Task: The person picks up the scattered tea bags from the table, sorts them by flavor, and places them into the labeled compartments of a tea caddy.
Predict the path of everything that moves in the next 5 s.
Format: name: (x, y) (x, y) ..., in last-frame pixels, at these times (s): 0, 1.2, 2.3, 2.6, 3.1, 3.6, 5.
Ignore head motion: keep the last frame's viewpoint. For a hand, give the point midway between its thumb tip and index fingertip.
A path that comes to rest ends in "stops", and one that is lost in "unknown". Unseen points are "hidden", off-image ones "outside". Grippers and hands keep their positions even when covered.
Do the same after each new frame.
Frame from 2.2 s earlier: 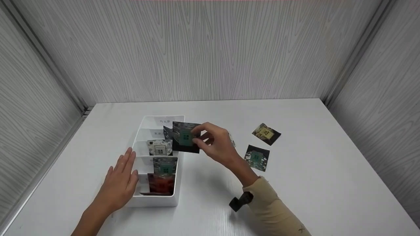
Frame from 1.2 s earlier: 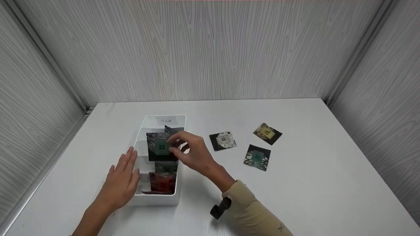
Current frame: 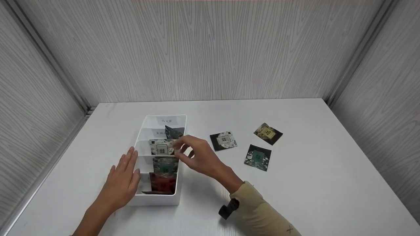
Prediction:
yellow-label tea bag: (268, 134) (268, 134) (268, 134) (268, 134) (266, 133) (267, 134) (274, 115)
right hand: (172, 147) (220, 124) (265, 118) (267, 123) (266, 128) (268, 130) (276, 113)

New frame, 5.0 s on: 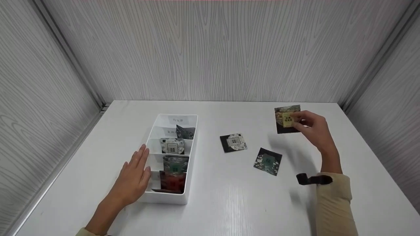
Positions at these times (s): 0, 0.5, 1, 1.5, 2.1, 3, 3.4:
yellow-label tea bag: (288, 119) (283, 116) (275, 112) (267, 112) (246, 110) (211, 110) (202, 108)
right hand: (289, 117) (285, 115) (277, 112) (269, 113) (248, 110) (212, 108) (204, 108)

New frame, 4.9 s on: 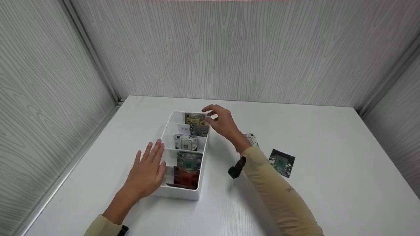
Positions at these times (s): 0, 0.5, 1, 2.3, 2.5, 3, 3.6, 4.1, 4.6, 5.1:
white-label tea bag: (251, 140) (251, 140) (251, 140) (245, 142) (242, 143) (237, 144) (239, 143) (239, 136) (235, 133) (228, 134)
right hand: (201, 112) (214, 117) (227, 119) (242, 136) (242, 138) (239, 141) (239, 136) (240, 130) (236, 128) (226, 129)

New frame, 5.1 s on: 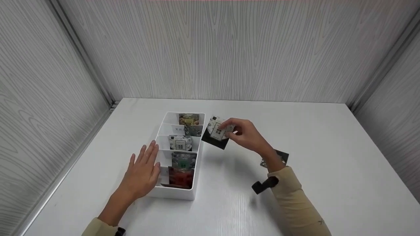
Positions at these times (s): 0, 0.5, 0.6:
white-label tea bag: (218, 132) (207, 133) (204, 133)
right hand: (219, 128) (209, 128) (206, 128)

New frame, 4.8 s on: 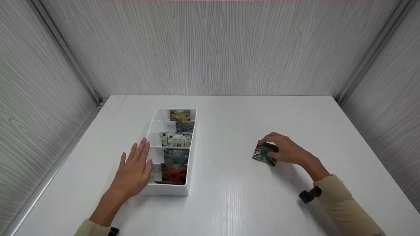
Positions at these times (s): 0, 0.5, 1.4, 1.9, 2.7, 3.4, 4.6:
dark teal floral tea bag: (265, 153) (266, 153) (267, 154) (272, 149) (269, 143) (264, 133) (217, 116)
right hand: (261, 146) (262, 147) (262, 148) (266, 138) (264, 135) (261, 125) (221, 113)

